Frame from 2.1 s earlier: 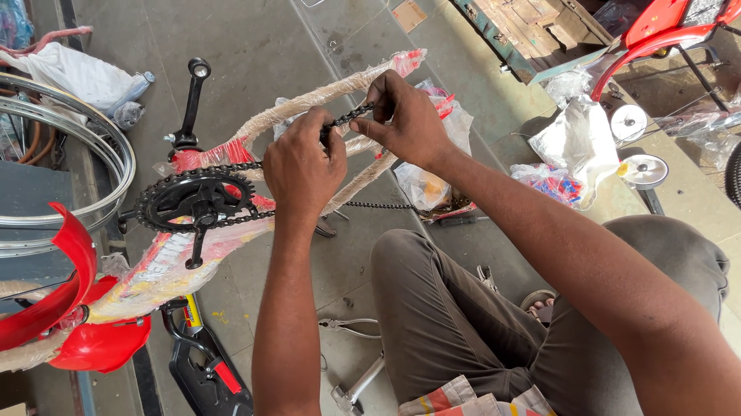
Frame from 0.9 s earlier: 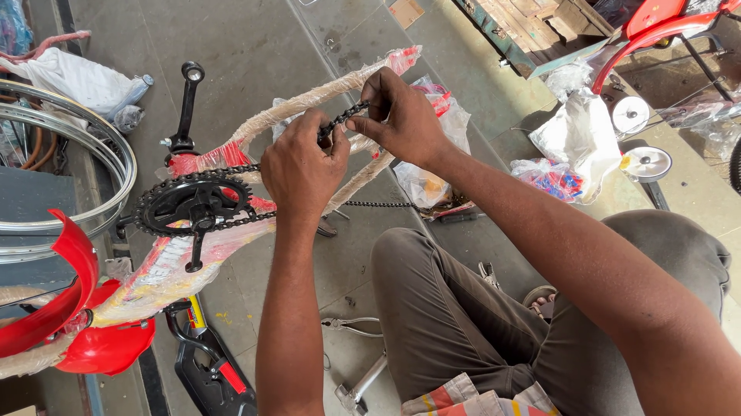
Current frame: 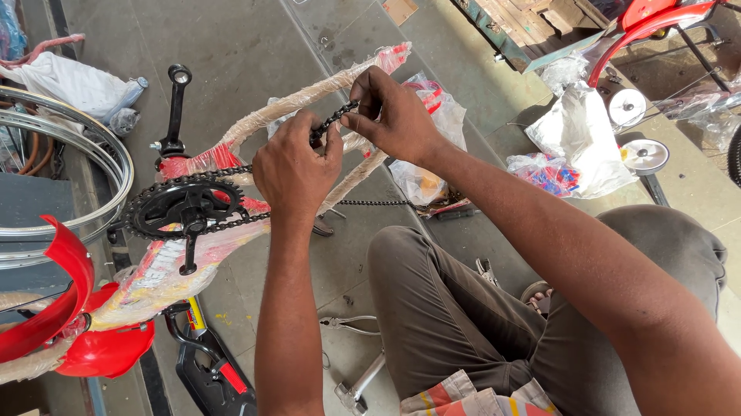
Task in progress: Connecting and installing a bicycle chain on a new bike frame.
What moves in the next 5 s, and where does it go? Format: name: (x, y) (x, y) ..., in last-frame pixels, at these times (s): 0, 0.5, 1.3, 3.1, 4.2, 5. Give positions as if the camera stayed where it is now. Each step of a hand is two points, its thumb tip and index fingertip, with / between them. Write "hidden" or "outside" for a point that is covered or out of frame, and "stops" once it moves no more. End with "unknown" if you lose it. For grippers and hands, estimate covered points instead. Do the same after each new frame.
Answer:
black bicycle chain: (244, 221) (244, 220) (242, 218) (257, 215) (267, 209) (244, 222)
left hand: (332, 127)/(317, 135) (330, 127)/(315, 134) (325, 125)/(311, 134) (329, 108)/(323, 108) (344, 106)/(336, 106) (339, 128)/(334, 116)
right hand: (346, 122)/(359, 98) (345, 121)/(358, 98) (345, 121)/(353, 94) (454, 95)/(461, 94) (434, 53)/(429, 53) (364, 108)/(362, 99)

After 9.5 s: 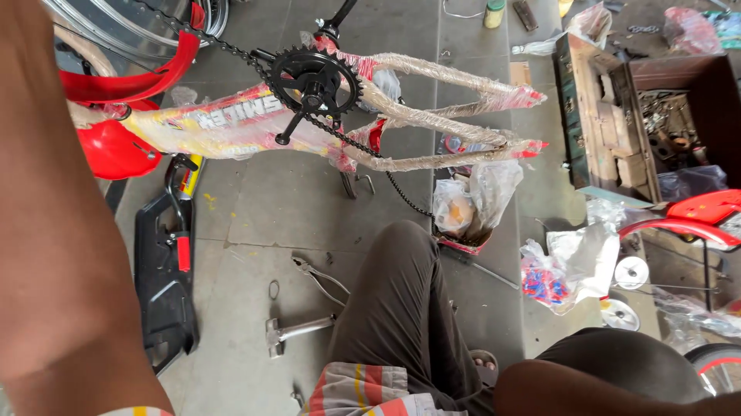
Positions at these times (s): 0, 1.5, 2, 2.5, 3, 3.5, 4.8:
black bicycle chain: hidden (316, 213) (347, 247) (363, 238) (373, 236) (390, 223) (405, 205)

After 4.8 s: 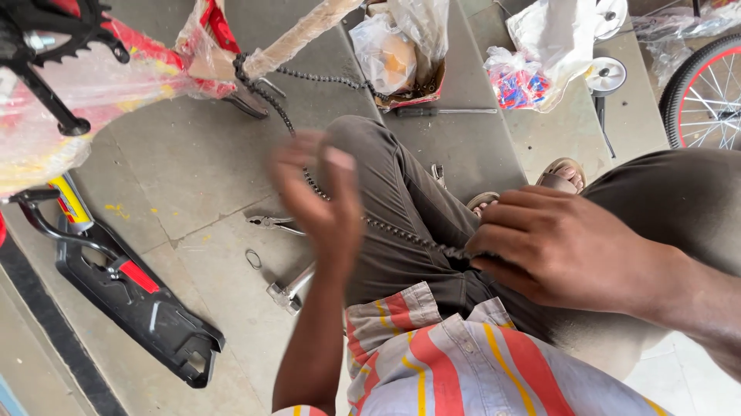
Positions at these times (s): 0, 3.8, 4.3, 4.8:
black bicycle chain: (287, 124) (353, 121) (293, 144) (348, 129)
left hand: (339, 153)/(315, 137) (266, 124)/(271, 131) (459, 131)/(459, 108) (534, 180)/(541, 174)

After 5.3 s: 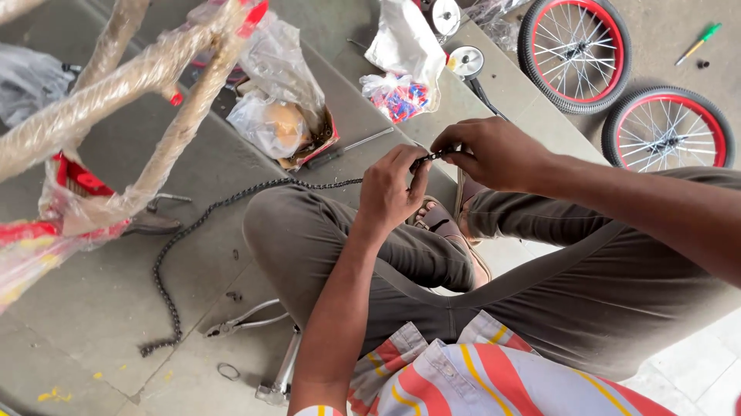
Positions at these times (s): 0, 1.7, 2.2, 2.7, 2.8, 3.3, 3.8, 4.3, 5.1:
black bicycle chain: (237, 195) hidden hidden hidden hidden (279, 160) (311, 151) (342, 146) (351, 144)

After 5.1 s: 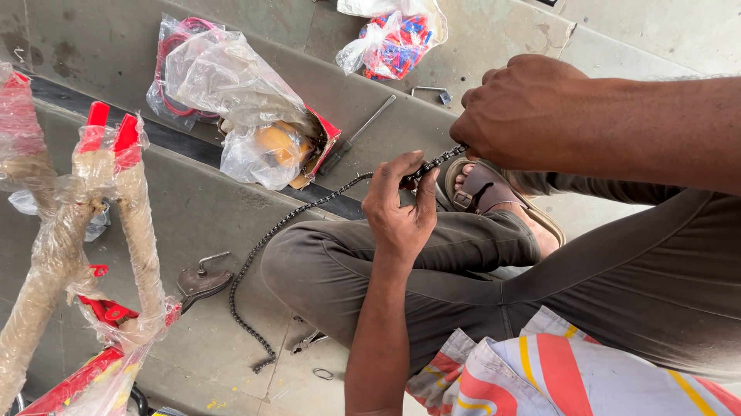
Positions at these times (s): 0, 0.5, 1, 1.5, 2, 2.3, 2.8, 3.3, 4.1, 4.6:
black bicycle chain: (295, 213) (297, 212) (293, 216) (314, 206) (273, 237) stops
left hand: (437, 170)/(418, 153) (439, 169)/(426, 161) (439, 167)/(426, 162) (428, 156)/(418, 148) (343, 164)/(330, 163) (331, 163)/(320, 163) (340, 161)/(329, 163) (334, 162)/(322, 165) (438, 177)/(426, 171) (446, 175)/(435, 169)
right hand: (476, 149)/(491, 136) (473, 150)/(487, 133) (468, 154)/(487, 135) (459, 150)/(480, 130) (465, 156)/(470, 122) (468, 155)/(475, 125) (474, 164)/(487, 137) (480, 179)/(491, 147) (456, 180)/(446, 152) (456, 184)/(464, 149)

